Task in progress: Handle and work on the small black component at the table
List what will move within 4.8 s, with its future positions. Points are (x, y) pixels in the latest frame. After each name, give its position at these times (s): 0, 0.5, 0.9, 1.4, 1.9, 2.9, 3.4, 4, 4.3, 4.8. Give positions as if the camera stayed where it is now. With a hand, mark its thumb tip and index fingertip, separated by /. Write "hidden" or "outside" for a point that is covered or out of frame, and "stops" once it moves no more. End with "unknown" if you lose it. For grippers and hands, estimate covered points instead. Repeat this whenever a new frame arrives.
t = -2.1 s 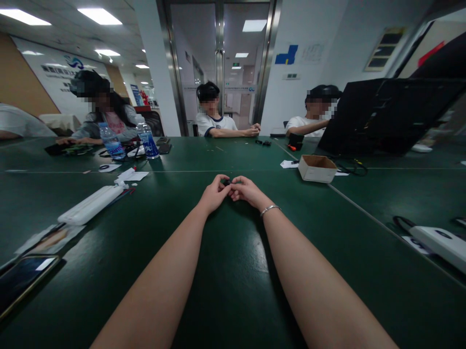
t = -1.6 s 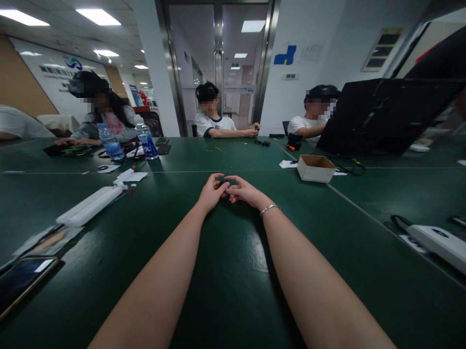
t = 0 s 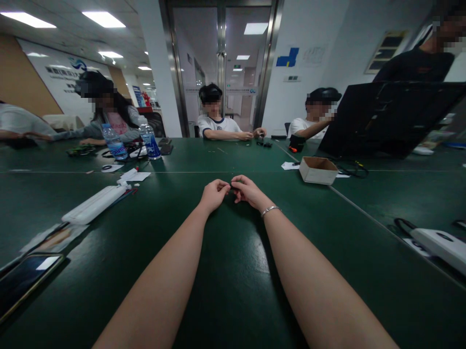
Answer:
left hand: (229, 187)/(228, 186) (227, 186)/(226, 185) (228, 186)/(227, 186) (227, 186)/(227, 186) (227, 185)/(227, 187) (227, 182)/(225, 189) (225, 180)/(225, 194) (225, 181)/(225, 193) (226, 182)/(225, 195) (230, 186)/(223, 198)
right hand: (231, 184)/(232, 182) (229, 185)/(229, 180) (229, 186)/(231, 181) (230, 184)/(232, 182) (230, 184)/(232, 180) (230, 182)/(233, 182) (230, 185)/(232, 182) (231, 186)/(232, 182) (231, 185)/(233, 182) (221, 197)/(224, 189)

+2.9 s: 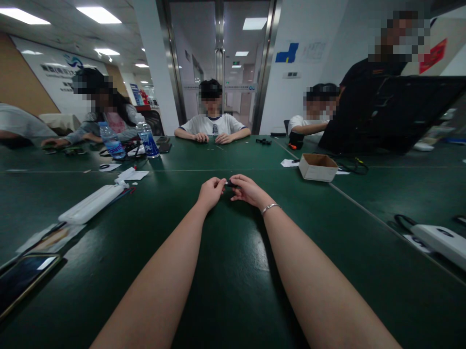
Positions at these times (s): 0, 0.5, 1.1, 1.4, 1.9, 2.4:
left hand: (225, 180)/(224, 187) (224, 178)/(224, 192) (224, 179)/(224, 191) (225, 180)/(224, 193) (229, 183)/(222, 196) (213, 172)/(215, 191)
right hand: (229, 180)/(232, 180) (229, 182)/(231, 180) (230, 183)/(231, 180) (230, 183)/(232, 180) (220, 195)/(223, 187) (249, 224)/(255, 218)

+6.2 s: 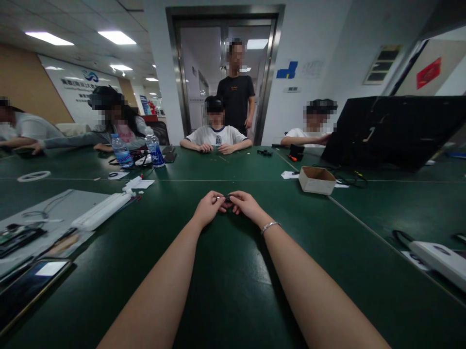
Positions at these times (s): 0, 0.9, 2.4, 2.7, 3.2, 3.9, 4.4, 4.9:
left hand: (224, 198)/(223, 199) (221, 188)/(220, 201) (224, 193)/(224, 201) (224, 192)/(222, 205) (221, 189)/(218, 205) stops

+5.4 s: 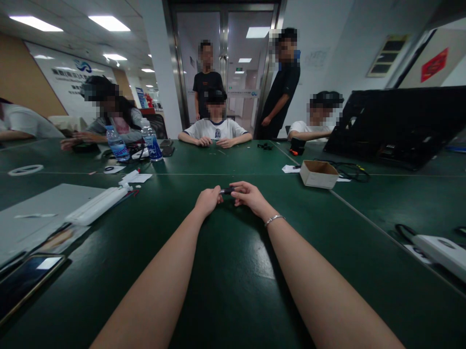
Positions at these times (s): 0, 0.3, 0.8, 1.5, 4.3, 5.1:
left hand: (218, 185)/(221, 201) (218, 187)/(221, 202) (222, 185)/(221, 198) (221, 184)/(219, 203) (243, 316)/(270, 306) (223, 189)/(226, 190)

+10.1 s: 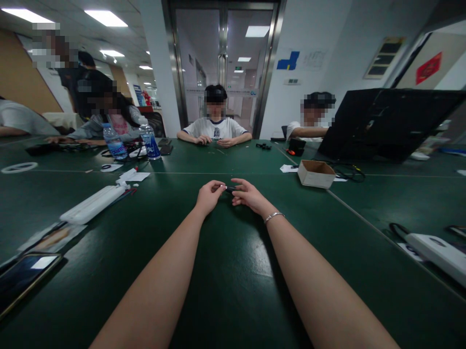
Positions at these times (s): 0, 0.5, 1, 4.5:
left hand: (225, 187)/(225, 186) (226, 185)/(220, 196) (233, 182)/(230, 179) unknown
right hand: (231, 192)/(231, 181) (231, 197)/(229, 184) (234, 181)/(233, 189) (226, 194)/(226, 191)

